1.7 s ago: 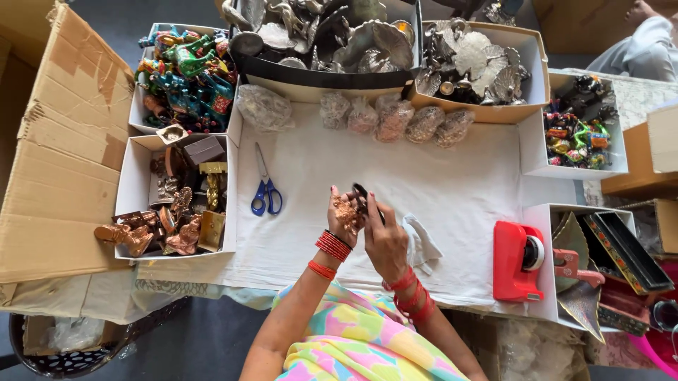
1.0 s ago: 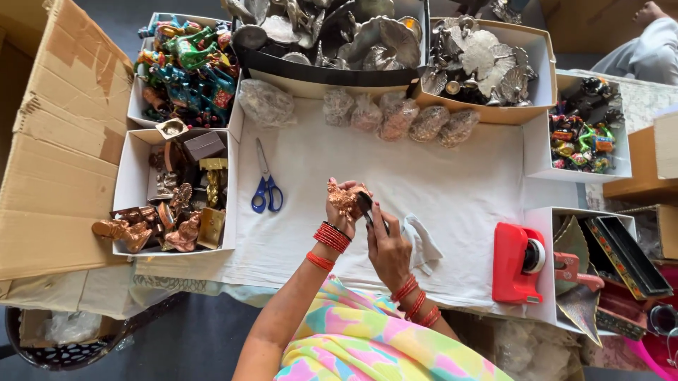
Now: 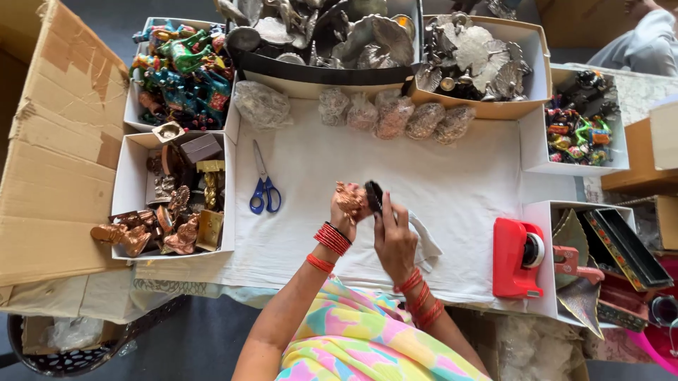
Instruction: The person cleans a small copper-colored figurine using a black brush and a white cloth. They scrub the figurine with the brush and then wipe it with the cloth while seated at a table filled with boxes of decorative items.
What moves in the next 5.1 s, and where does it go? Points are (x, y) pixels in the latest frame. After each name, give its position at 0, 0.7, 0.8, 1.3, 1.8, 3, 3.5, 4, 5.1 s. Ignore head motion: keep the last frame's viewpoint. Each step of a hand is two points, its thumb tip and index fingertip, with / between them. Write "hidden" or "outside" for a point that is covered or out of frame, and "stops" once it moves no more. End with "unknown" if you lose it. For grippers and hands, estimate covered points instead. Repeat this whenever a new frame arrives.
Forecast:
small copper figurine: (349, 199) (355, 207) (354, 208) (370, 192) (358, 194) (363, 203) (355, 203) stops
black brush: (375, 198) (373, 192) (376, 193) (394, 185) (388, 210) (374, 184) (369, 196) (374, 214) (372, 202)
right hand: (378, 215)/(387, 193) (378, 205)/(386, 180) (378, 202)/(384, 179) (387, 194)/(402, 176) (384, 217)/(399, 199) (382, 204)/(384, 177) (380, 220)/(377, 192) (382, 231)/(381, 205) (375, 223)/(381, 198)

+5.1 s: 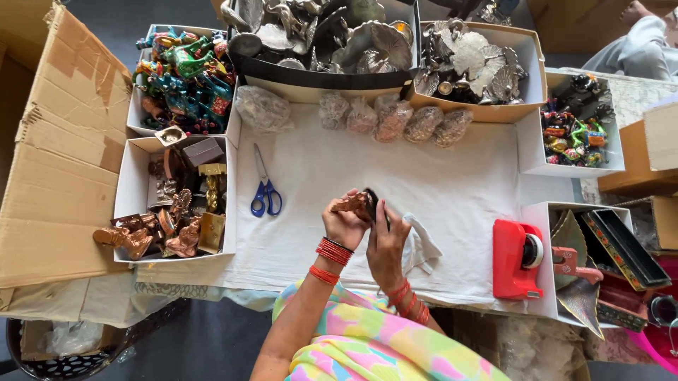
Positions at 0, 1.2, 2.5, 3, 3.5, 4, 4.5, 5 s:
small copper figurine: (355, 205) (357, 205) (352, 207) (366, 213) (372, 213) (354, 215) (360, 219) (369, 221)
black brush: (373, 205) (378, 217) (374, 196) (382, 193) (388, 199) (379, 211) (378, 202) (376, 194)
left hand: (340, 198)/(355, 190) (339, 197)/(351, 188) (345, 203)/(351, 188) (358, 202)/(367, 193) (333, 189)/(366, 195) (334, 193)/(360, 198) (343, 201)/(363, 200) (357, 202)/(368, 200)
right hand: (376, 225)/(381, 201) (376, 233)/(388, 212) (380, 213)/(384, 188) (387, 202)/(389, 180) (388, 213)/(396, 191) (379, 224)/(390, 204) (384, 224)/(391, 198) (381, 221)/(387, 193)

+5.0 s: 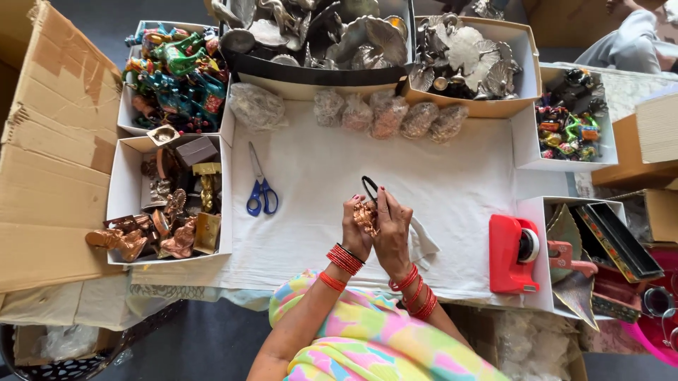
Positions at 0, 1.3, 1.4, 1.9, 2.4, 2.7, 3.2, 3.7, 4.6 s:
small copper figurine: (364, 217) (358, 219) (362, 218) (358, 219) (357, 220) (361, 223) (360, 214) (355, 212) (351, 210)
black brush: (371, 190) (368, 195) (369, 192) (371, 193) (367, 202) (370, 199) (375, 202) (377, 200) (373, 207)
left hand: (352, 198)/(363, 196) (351, 197)/(356, 188) (356, 199)/(358, 187) (355, 200)/(354, 186) (355, 201)/(348, 184) (362, 204)/(357, 186) (351, 197)/(348, 198) (332, 194)/(360, 189) (342, 199)/(358, 192)

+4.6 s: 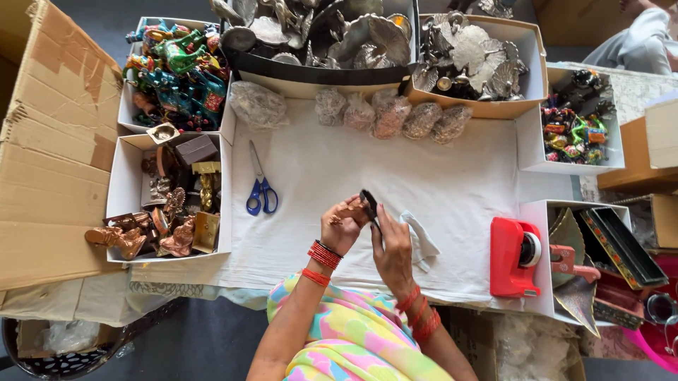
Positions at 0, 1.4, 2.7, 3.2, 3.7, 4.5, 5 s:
small copper figurine: (351, 213) (349, 212) (362, 206) (368, 192) (367, 184) (370, 184) (372, 181)
black brush: (371, 210) (460, 210) (481, 228) stops
white wiping cloth: (421, 240) (421, 240) (367, 180) (379, 171) (387, 169) (388, 161) (397, 161)
left hand: (341, 202)/(357, 194) (333, 199)/(359, 199) (340, 190)/(370, 179) (348, 175)/(382, 179) (349, 161)/(380, 171) (348, 156)/(383, 163) (350, 157)/(376, 162)
right hand: (375, 228)/(382, 204) (452, 211)/(458, 208) (376, 190)/(368, 169) (389, 185)/(382, 161) (397, 181)/(383, 162) (389, 179)/(373, 161) (393, 183)/(385, 156)

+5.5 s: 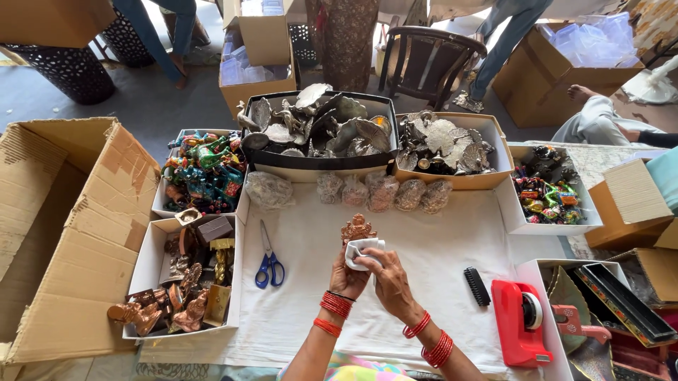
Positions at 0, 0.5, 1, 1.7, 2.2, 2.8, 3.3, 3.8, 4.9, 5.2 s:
small copper figurine: (358, 235) (359, 253) (363, 255) (354, 248) (354, 244) (353, 249) (358, 247) (356, 257) (352, 269) (346, 263)
white wiping cloth: (362, 252) (373, 261) (377, 265) (363, 267) (368, 256) (377, 253) (373, 258) (375, 270) (364, 272) (366, 269)
left hand: (344, 243)/(358, 241) (345, 252)/(360, 245) (360, 256)/(361, 246) (346, 248)/(354, 245) (345, 248)/(356, 244) (346, 250)/(356, 242) (350, 251)/(360, 245) (351, 256)/(352, 246) (347, 256)/(365, 249) (343, 251)/(357, 248)
right hand: (376, 270)/(358, 259) (383, 277)/(370, 261) (381, 277)/(363, 261) (365, 287)/(352, 274) (379, 274)/(360, 264) (378, 266)/(370, 254) (384, 270)/(375, 254) (384, 274)/(373, 259) (376, 283)/(361, 269) (373, 292)/(363, 281)

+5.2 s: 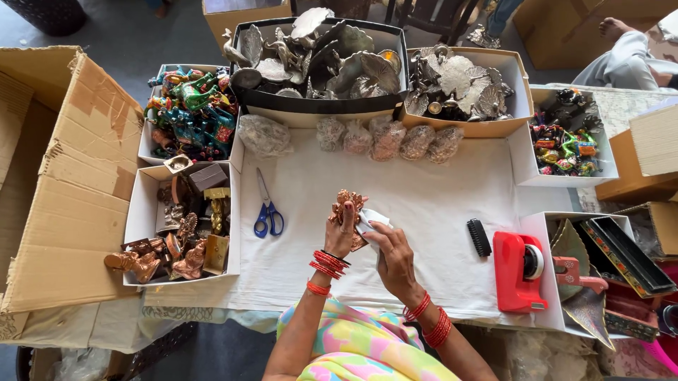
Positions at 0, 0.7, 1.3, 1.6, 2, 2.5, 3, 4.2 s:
white wiping cloth: (372, 221) (366, 224) (372, 240) (378, 243) (369, 239) (362, 232) (361, 219) (378, 225)
left hand: (348, 203)/(363, 199) (354, 210)/(360, 198) (364, 210)/(357, 195) (367, 220)/(373, 201) (359, 210)/(360, 193) (354, 207)/(351, 196) (346, 204)/(347, 188) (349, 204)/(355, 196)
right hand: (378, 244)/(369, 234) (372, 249)/(363, 235) (378, 243)/(379, 222) (381, 237)/(379, 223) (377, 247)/(372, 233) (372, 252)/(365, 237) (374, 238)/(367, 225) (387, 232)/(373, 218)

